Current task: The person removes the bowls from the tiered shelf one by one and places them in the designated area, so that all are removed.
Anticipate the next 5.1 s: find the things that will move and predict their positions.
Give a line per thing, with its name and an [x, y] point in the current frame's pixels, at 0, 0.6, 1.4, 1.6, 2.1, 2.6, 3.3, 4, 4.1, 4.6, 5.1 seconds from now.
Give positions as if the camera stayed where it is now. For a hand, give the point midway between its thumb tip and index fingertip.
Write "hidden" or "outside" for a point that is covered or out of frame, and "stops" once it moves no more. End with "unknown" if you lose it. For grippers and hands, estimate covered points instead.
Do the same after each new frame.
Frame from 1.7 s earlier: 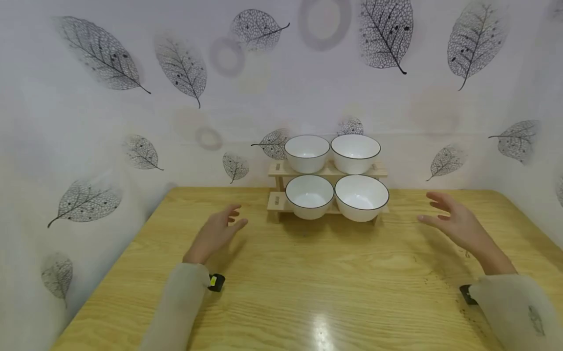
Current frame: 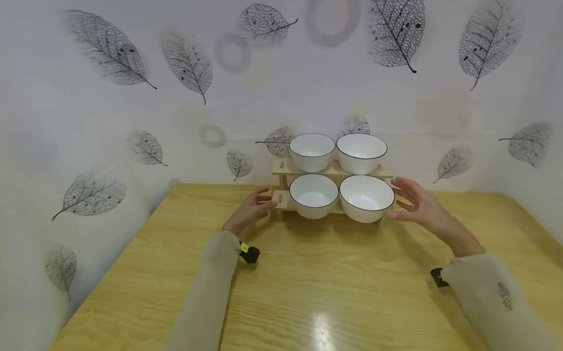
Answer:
white bowl with dark rim: [367, 198] [367, 198] [367, 198] [367, 199] [368, 199] [375, 201] [367, 214] [354, 227] [352, 229] [343, 236] [328, 241]
right hand: [394, 194] [384, 196] [372, 196] [371, 196] [372, 195] [384, 198] [376, 213] [363, 225] [362, 226] [353, 233] [339, 238]

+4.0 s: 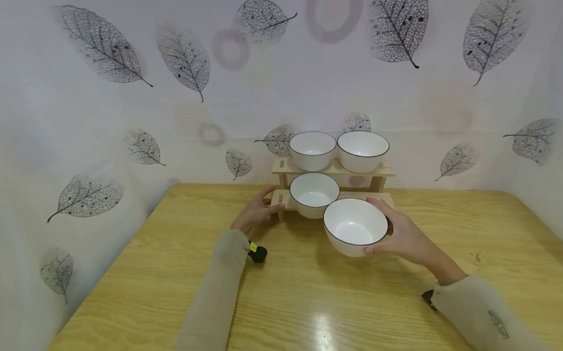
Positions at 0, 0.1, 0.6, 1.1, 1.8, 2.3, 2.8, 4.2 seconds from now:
white bowl with dark rim: [355, 226] [354, 228] [344, 235] [329, 241] [307, 247] [298, 252] [291, 250] [291, 250]
right hand: [365, 225] [364, 226] [355, 232] [340, 238] [318, 241] [307, 244] [301, 247] [345, 195]

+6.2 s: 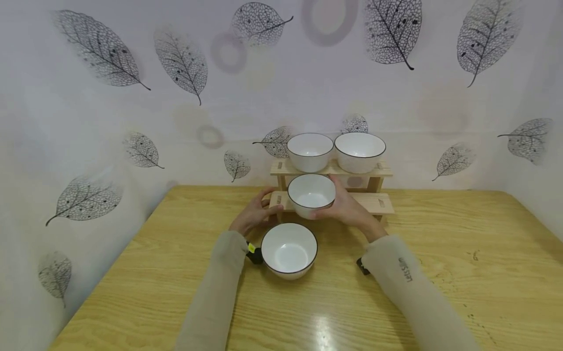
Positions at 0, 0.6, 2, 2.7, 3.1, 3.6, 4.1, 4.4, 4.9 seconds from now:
white bowl with dark rim: [311, 196] [316, 198] [346, 209] [351, 219] [352, 226] [352, 235] [350, 242] [350, 249] [350, 257]
right hand: [315, 194] [319, 195] [352, 204] [359, 217] [360, 223] [360, 231] [358, 237] [358, 242] [360, 253]

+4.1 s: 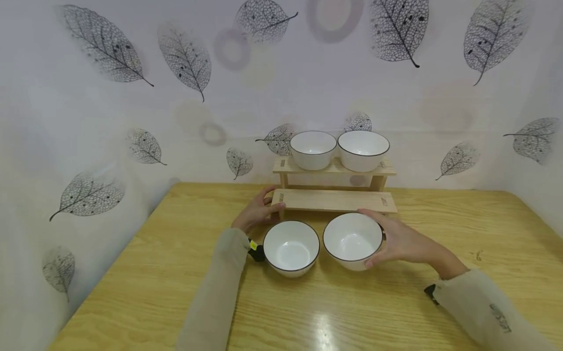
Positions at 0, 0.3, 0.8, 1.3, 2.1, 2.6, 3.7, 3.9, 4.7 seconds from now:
white bowl with dark rim: [353, 241] [352, 248] [353, 255] stops
right hand: [361, 236] [361, 241] [363, 251] [364, 246] [384, 190] [391, 163] [378, 150] [376, 149] [373, 144]

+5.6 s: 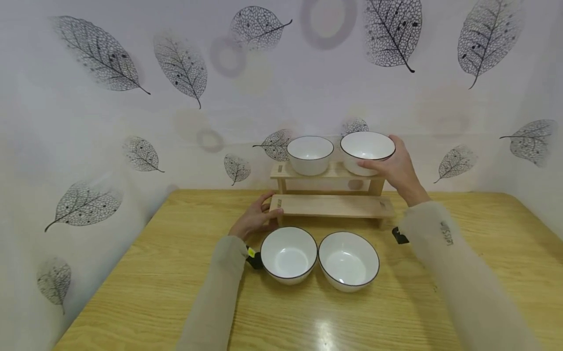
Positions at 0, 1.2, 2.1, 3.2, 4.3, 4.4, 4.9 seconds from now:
large white bowl with dark rim: [368, 152] [389, 164] [398, 180] [408, 204] [412, 235] [413, 237] [413, 246]
right hand: [373, 148] [400, 159] [410, 177] [420, 201] [424, 230] [425, 232] [426, 239]

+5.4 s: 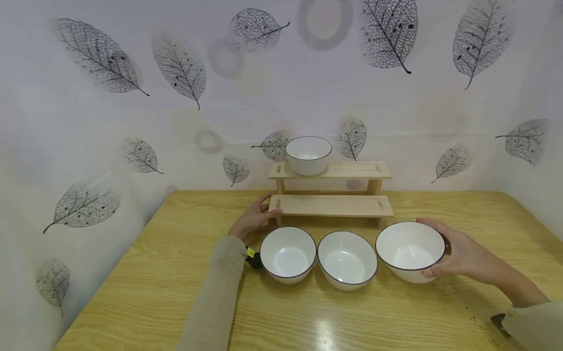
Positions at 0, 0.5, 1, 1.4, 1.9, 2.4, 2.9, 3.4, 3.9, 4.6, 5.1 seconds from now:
large white bowl with dark rim: [410, 252] [417, 258] [413, 264] [409, 264] [403, 264] stops
right hand: [422, 243] [428, 250] [424, 261] [420, 260] [417, 212] [399, 183] [383, 168] [369, 158] [358, 154] [340, 151] [326, 151]

